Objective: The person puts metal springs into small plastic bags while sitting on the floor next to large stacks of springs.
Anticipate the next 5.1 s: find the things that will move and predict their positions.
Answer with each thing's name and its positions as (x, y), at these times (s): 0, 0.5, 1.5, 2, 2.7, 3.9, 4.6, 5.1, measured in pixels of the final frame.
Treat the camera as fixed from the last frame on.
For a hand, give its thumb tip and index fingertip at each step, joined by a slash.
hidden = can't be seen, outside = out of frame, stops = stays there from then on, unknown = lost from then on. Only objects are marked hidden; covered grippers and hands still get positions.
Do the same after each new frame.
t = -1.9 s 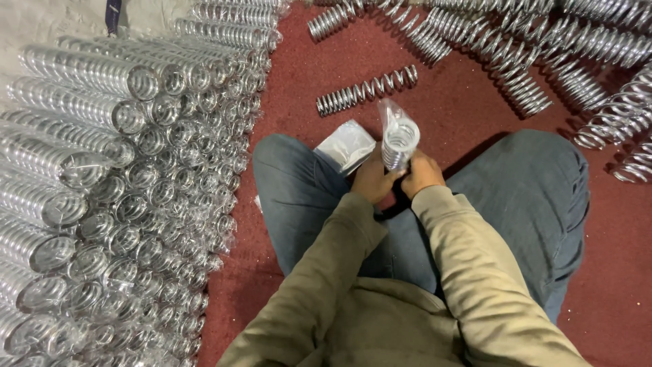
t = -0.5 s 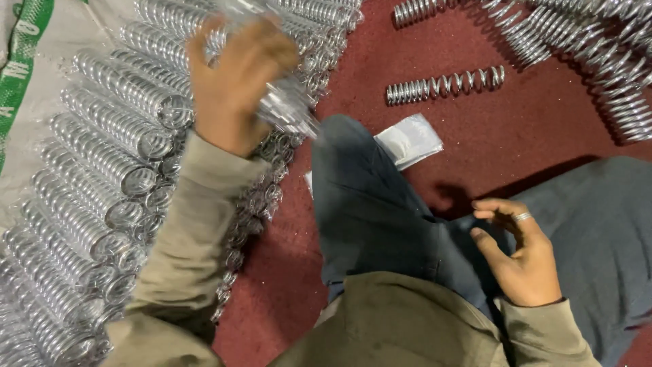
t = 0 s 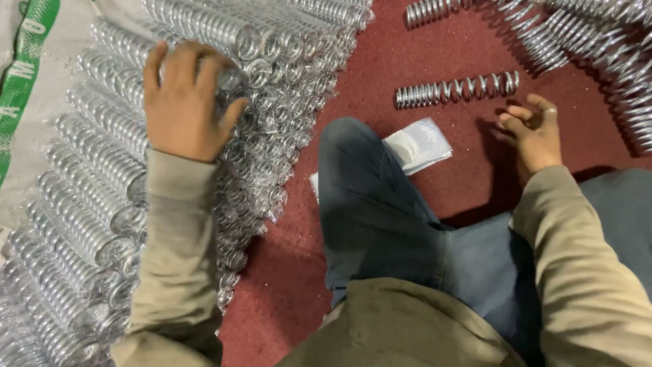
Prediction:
chrome coil spring: (457, 90) (452, 96) (483, 158) (483, 158) (483, 158) (478, 142) (490, 222) (461, 211)
small clear plastic bag: hidden hidden (441, 107) (445, 243) (490, 201) (480, 134) (491, 222) (462, 212)
left hand: (251, 100)/(230, 69) (392, 135)/(382, 132) (397, 93)/(424, 80) (455, 209)/(462, 189) (471, 137)/(477, 147) (480, 178)/(461, 154) (518, 231)/(513, 215) (481, 236)/(482, 214)
right hand: (503, 119)/(524, 102) (478, 100)/(504, 95) (464, 176)/(516, 138) (470, 200)/(481, 193) (516, 138)/(512, 144) (469, 193)/(482, 165) (500, 220)/(517, 205) (508, 240)/(518, 212)

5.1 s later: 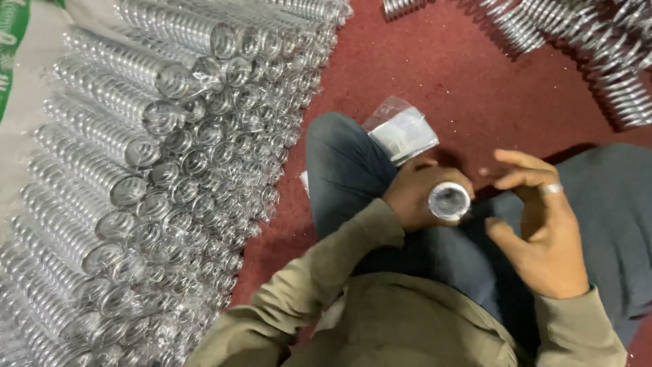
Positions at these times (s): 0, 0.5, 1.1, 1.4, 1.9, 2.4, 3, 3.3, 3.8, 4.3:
chrome coil spring: (444, 196) (134, 26) (151, 32) stops
small clear plastic bag: (445, 197) (134, 25) (151, 32) stops
chrome coil spring: (616, 87) (616, 87) (616, 87) (598, 72) (596, 75) (587, 104) (478, 113) (470, 147) (465, 151) (463, 151)
small clear plastic bag: hidden hidden hidden hidden hidden hidden hidden (392, 114) (422, 138) (432, 242)
chrome coil spring: hidden hidden hidden hidden (552, 42) (553, 59) (576, 75) stops
left hand: (466, 219)/(466, 198) (214, 73)/(176, 22) (374, 131)/(366, 121) (383, 132)/(375, 117) (392, 130)/(376, 112) (393, 124)/(372, 104) (383, 112)/(373, 106) (380, 113)/(375, 105) (411, 128)/(403, 133) (424, 206)/(437, 192)
right hand: (492, 220)/(498, 191) (509, 202)/(514, 192) (569, 93)/(618, 65) (577, 108)/(644, 91) (636, 109)/outside (650, 137)/outside (461, 145)/(501, 106) (443, 170)/(461, 149) (437, 168)/(483, 128) (457, 198)/(458, 194)

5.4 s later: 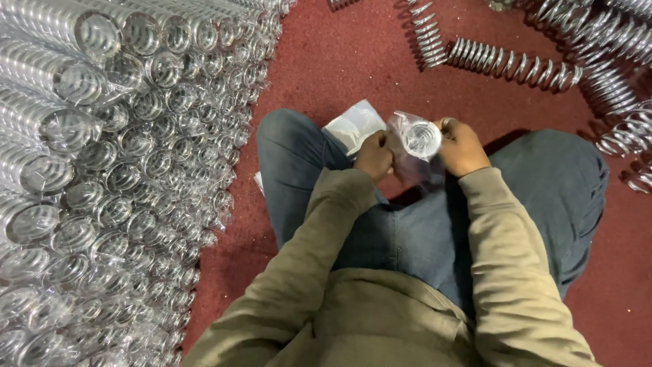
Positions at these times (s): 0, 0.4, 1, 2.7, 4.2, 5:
chrome coil spring: (418, 143) (418, 143) (405, 121) hidden hidden hidden
small clear plastic bag: (416, 151) (422, 142) (404, 114) hidden hidden hidden
left hand: (396, 153)/(386, 133) (391, 147)/(391, 137) (417, 160)/(390, 141) unknown
right hand: (425, 131)/(429, 134) (421, 144)/(427, 138) (403, 197)/(421, 143) (457, 181)/(463, 173) (518, 65)/(540, 32) (585, 253)/(550, 270)

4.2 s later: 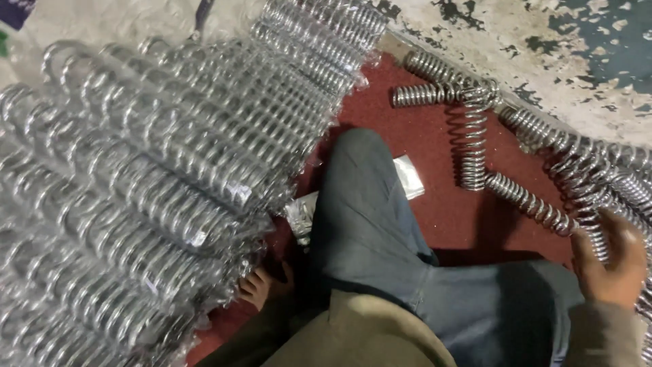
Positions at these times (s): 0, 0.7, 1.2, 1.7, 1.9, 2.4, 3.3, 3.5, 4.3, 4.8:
chrome coil spring: (530, 203) (530, 203) (530, 203) (539, 203) (535, 206) (539, 216) (520, 224) stops
small clear plastic bag: hidden hidden hidden hidden hidden (409, 163) (483, 151) (525, 257) (468, 298) (497, 222)
left hand: (287, 262)/(262, 270) (288, 265)/(267, 255) (294, 252)/(275, 264) (408, 173)/(400, 162) (395, 168)/(397, 157) (405, 174)/(406, 157) (478, 157)/(477, 155) (553, 258)/(561, 249) (516, 244)/(510, 256) (511, 204)/(504, 202)
right hand: (567, 235)/(590, 216) outside (569, 338)/(558, 339) (511, 209)/(531, 184) (508, 209)/(524, 189) (567, 221)/(604, 234) (523, 245)/(589, 219) (564, 265)/(595, 255) (535, 273)/(530, 275) (523, 208)/(511, 210)

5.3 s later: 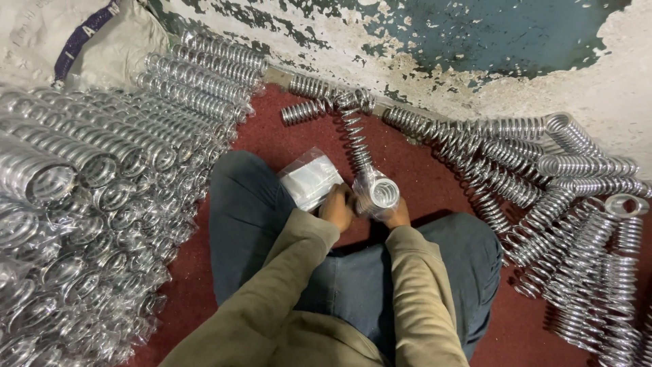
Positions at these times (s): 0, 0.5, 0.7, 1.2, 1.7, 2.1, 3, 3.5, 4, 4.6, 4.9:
chrome coil spring: (378, 196) (375, 200) (392, 188) (381, 246) (380, 257) (276, 84) (204, 93) (204, 93) (204, 93) hidden hidden
small clear plastic bag: (376, 196) (374, 196) (394, 182) (382, 247) (381, 257) (275, 85) (204, 93) (204, 93) (204, 93) hidden hidden
chrome coil spring: (356, 141) (356, 141) (356, 141) (356, 141) (356, 141) (356, 141) (361, 145) (377, 171) (365, 197) (360, 191) (360, 191)
small clear plastic bag: hidden hidden hidden hidden hidden hidden hidden (316, 155) (329, 156) (340, 295) (344, 294)
left hand: (350, 198)/(351, 196) (371, 220)/(365, 200) (379, 230)/(371, 201) (396, 247)/(406, 239) (391, 269)/(393, 243) (295, 80)/(282, 66) (313, 173)/(300, 159) (302, 151)/(303, 150) (307, 157)/(306, 153) (348, 230)/(356, 223) (358, 242)/(363, 242)
right hand: (379, 202)/(380, 198) (371, 225)/(377, 206) (356, 245)/(386, 213) (379, 249)/(382, 248) (390, 251)/(393, 213) (390, 262)/(395, 244) (358, 190)/(381, 160) (361, 203)/(374, 195) (339, 206)/(349, 198) (386, 218)/(384, 219) (377, 223)/(374, 232)

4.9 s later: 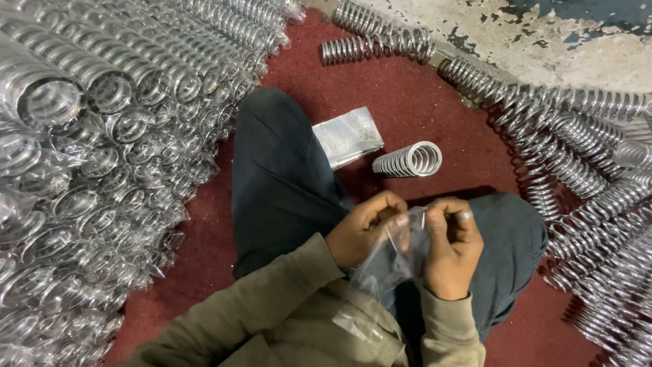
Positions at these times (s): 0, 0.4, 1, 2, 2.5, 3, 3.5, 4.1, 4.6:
small clear plastic bag: (382, 275) (375, 235) (404, 206) (402, 221) (406, 166) (399, 174) (391, 180) (386, 165) (402, 155)
left hand: (406, 221)/(409, 221) (401, 159)/(403, 167) (425, 141)/(418, 149) (418, 164)/(415, 167) (390, 139)/(392, 147) (391, 166)/(386, 172) (388, 167)/(391, 159) (386, 172)/(380, 163) (369, 168)/(370, 168)
right hand: (435, 206)/(427, 214) (428, 185)/(432, 181) (453, 159)/(448, 160) (448, 178)/(447, 176) (428, 156)/(417, 160) (424, 147)/(416, 150) (424, 152)/(416, 152) (421, 158)/(413, 158) (403, 171)/(407, 174)

